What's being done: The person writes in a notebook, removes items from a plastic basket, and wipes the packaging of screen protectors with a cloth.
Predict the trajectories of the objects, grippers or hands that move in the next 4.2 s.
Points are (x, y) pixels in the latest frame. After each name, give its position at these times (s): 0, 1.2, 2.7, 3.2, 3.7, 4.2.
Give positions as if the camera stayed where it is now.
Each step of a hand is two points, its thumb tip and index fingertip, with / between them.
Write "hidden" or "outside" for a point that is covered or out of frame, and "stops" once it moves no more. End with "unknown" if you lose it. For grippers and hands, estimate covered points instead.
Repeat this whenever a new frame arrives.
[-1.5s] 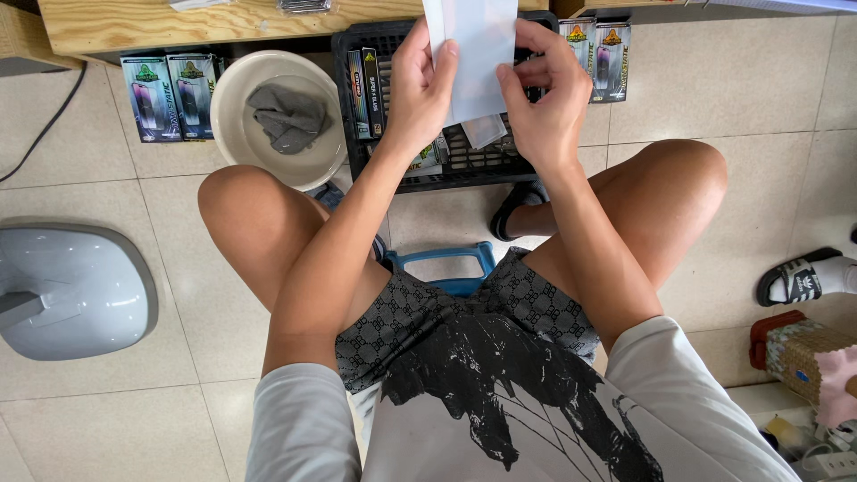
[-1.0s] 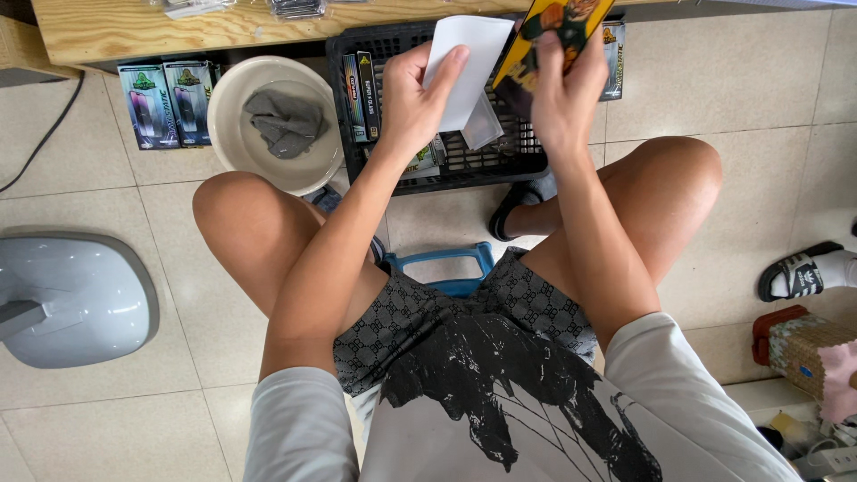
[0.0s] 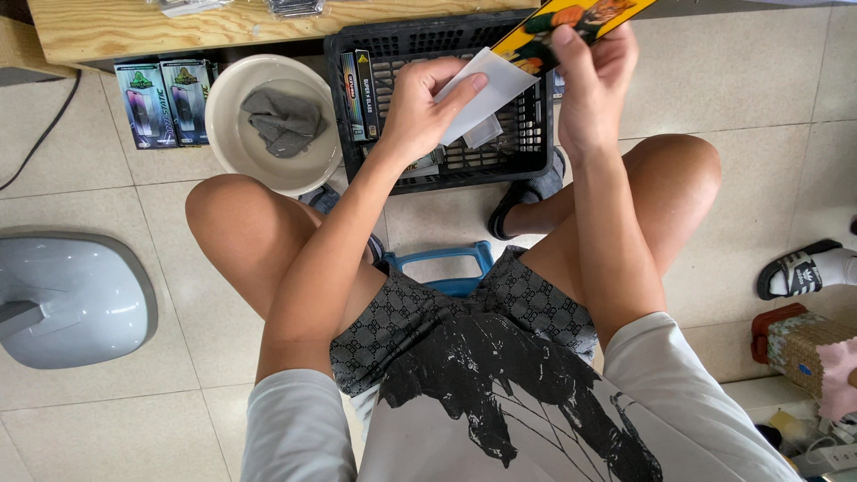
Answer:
white translucent sleeve: (482, 94) (459, 63) (478, 101) stops
yellow and black screen protector: (569, 25) (457, 53) hidden hidden hidden hidden
lined notebook: hidden hidden hidden hidden outside (491, 29)
gray ballpoint pen: hidden hidden hidden (460, 34) (489, 62) (549, 118)
left hand: (484, 79)/(487, 94) (390, 23)/(394, 6) (476, 116)/(479, 112) (483, 125)/(479, 115) (366, 33)/(360, 19) (391, 28)/(349, 7)
right hand: (561, 30)/(571, 14) (473, 74)/(468, 73) outside outside outside (595, 44)/(579, 65)

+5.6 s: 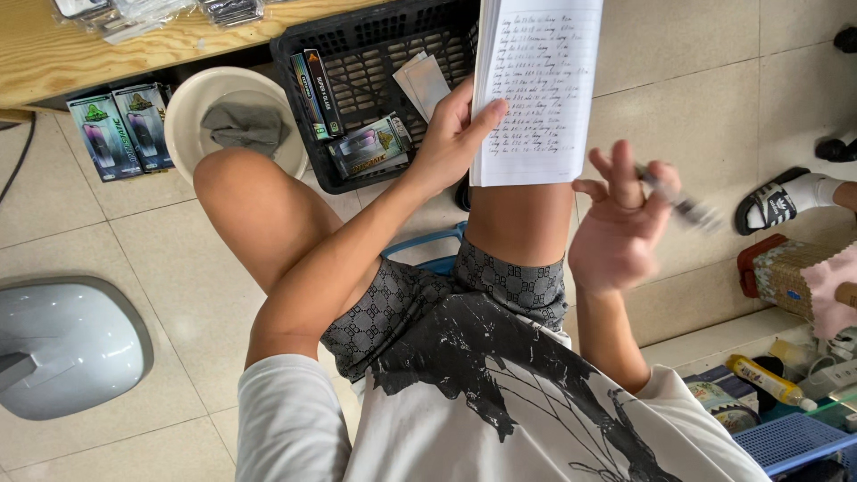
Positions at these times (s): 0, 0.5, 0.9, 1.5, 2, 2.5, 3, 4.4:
gray ballpoint pen: (675, 197) (541, 216) (584, 232) (599, 223) (566, 195) (554, 193) (547, 191) (547, 192)
left hand: (504, 104)/(515, 78) (491, 101)/(502, 68) (493, 103)/(501, 69) (502, 108)/(512, 77) (509, 132)/(519, 96) (507, 131)/(517, 92) (504, 129)/(513, 96) (503, 129)/(513, 98)
right hand: (624, 214)/(649, 172) (539, 198)/(504, 202) (587, 216)/(555, 223) (549, 189)/(560, 197) (515, 169)/(526, 177) (509, 163)/(516, 167) stops

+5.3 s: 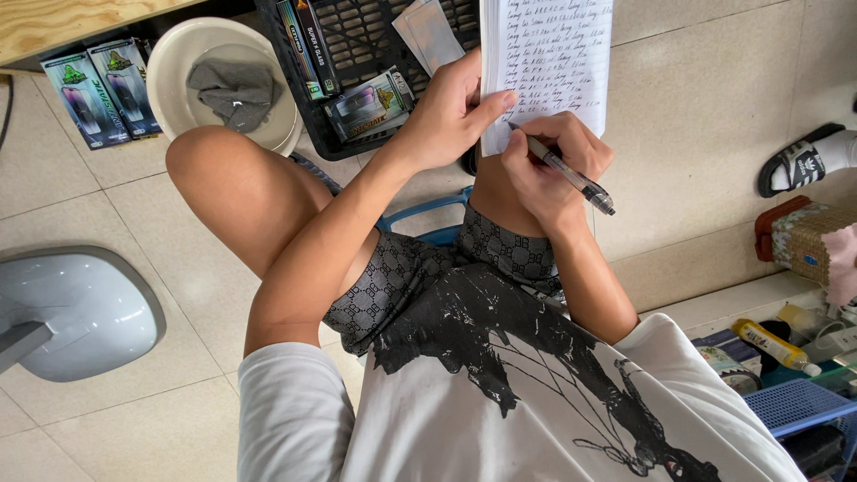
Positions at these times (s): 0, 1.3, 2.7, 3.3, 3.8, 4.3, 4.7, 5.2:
gray ballpoint pen: (562, 167) (562, 167) (571, 167) (575, 168) (584, 176) (578, 168) stops
right hand: (522, 130)/(528, 139) (521, 126)/(530, 135) (529, 126)/(537, 136) (534, 125)/(542, 137) (549, 129)/(554, 139) stops

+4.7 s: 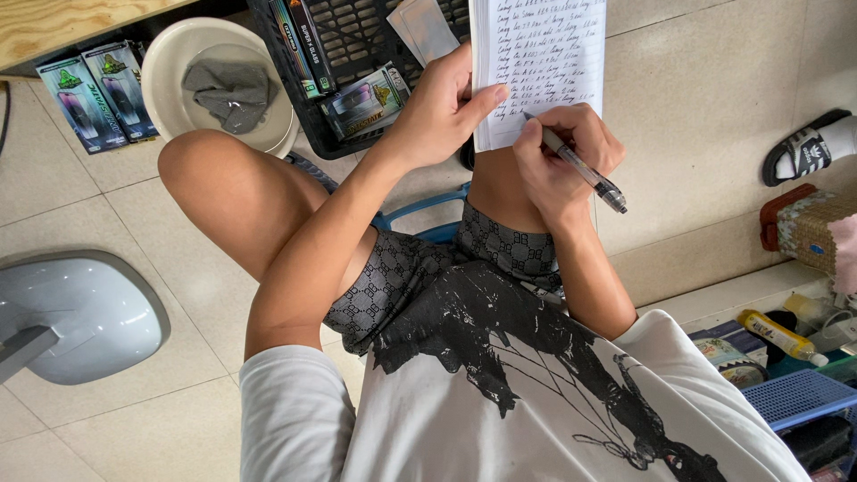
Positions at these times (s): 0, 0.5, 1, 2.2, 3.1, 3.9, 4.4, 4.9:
left hand: (506, 89)/(517, 58) (507, 89)/(520, 59) (509, 89)/(519, 58) (518, 94)/(506, 45) stops
right hand: (538, 121)/(542, 132) (539, 121)/(544, 132) (547, 119)/(550, 127) (519, 130)/(527, 138) (530, 120)/(534, 129) (531, 121)/(536, 129) (534, 116)/(539, 128) (541, 119)/(542, 129)

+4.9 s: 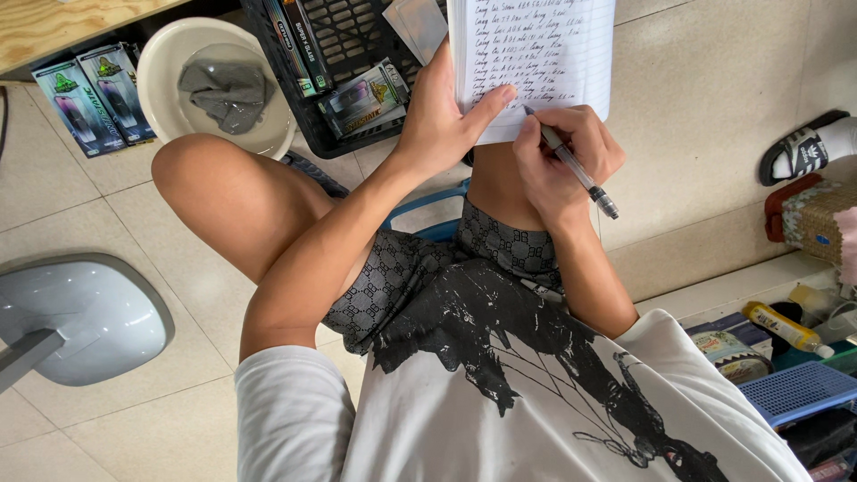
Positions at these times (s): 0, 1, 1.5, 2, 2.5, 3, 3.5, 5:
lined notebook: (533, 43) (537, 43) (537, 42) (538, 45) (535, 46) (541, 44) (537, 45) outside
gray ballpoint pen: (572, 162) (577, 162) (579, 162) (582, 164) (580, 162) (586, 166) (670, 155) outside
left hand: (511, 89)/(494, 39) (511, 88)/(495, 39) (512, 89)/(494, 39) (514, 89)/(495, 39) (512, 86)/(496, 38) (514, 88)/(498, 40) (511, 88)/(494, 35) (300, 29)/(230, 0)
right hand: (537, 116)/(539, 126) (545, 115)/(545, 127) (543, 117)/(547, 128) (545, 113)/(551, 125) (539, 112)/(545, 124) (552, 117)/(557, 126) (685, 118)/(685, 89) outside

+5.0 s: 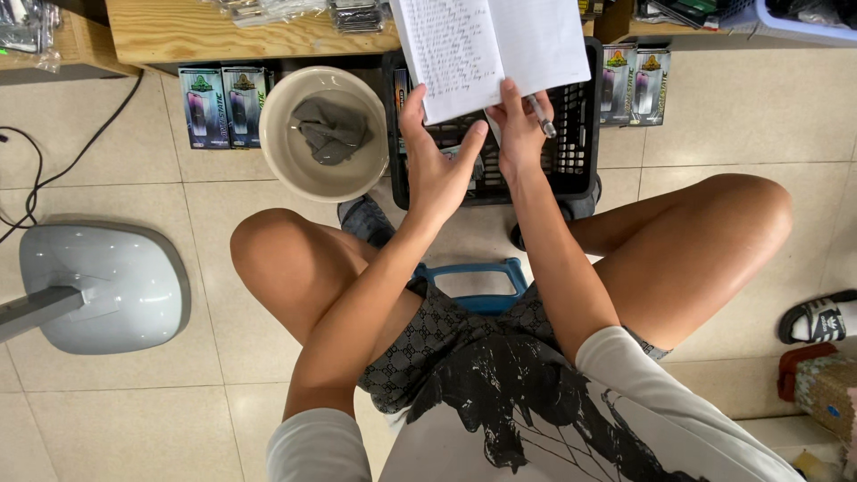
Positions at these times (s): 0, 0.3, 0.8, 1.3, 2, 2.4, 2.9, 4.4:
white translucent sleeve: (512, 127) (512, 127) (512, 127) (512, 127) (514, 121) (510, 122) (504, 123) (506, 103)
lined notebook: (491, 40) (484, 5) outside stops
gray ballpoint pen: (540, 114) (509, 44) (492, 18) hidden hidden hidden hidden hidden
stack of white sleeved screen protectors: (499, 124) (499, 124) (499, 124) (499, 124) (506, 120) (504, 122) (501, 124) (499, 102)
left hand: (479, 127)/(424, 90) (499, 134)/(459, 93) (513, 158)/(496, 111) (536, 177)/(527, 137) (560, 194)/(558, 173) (563, 196)/(563, 169) (553, 197)/(554, 169) (532, 103)/(491, 38)
right hand: (508, 81)/(509, 78) (489, 23)/(496, 21) (468, 40)/(469, 70) (517, 10)/(516, 28) (505, 150)/(538, 134) (499, 153)/(537, 135) (509, 146)/(546, 131) (517, 185)/(530, 143)

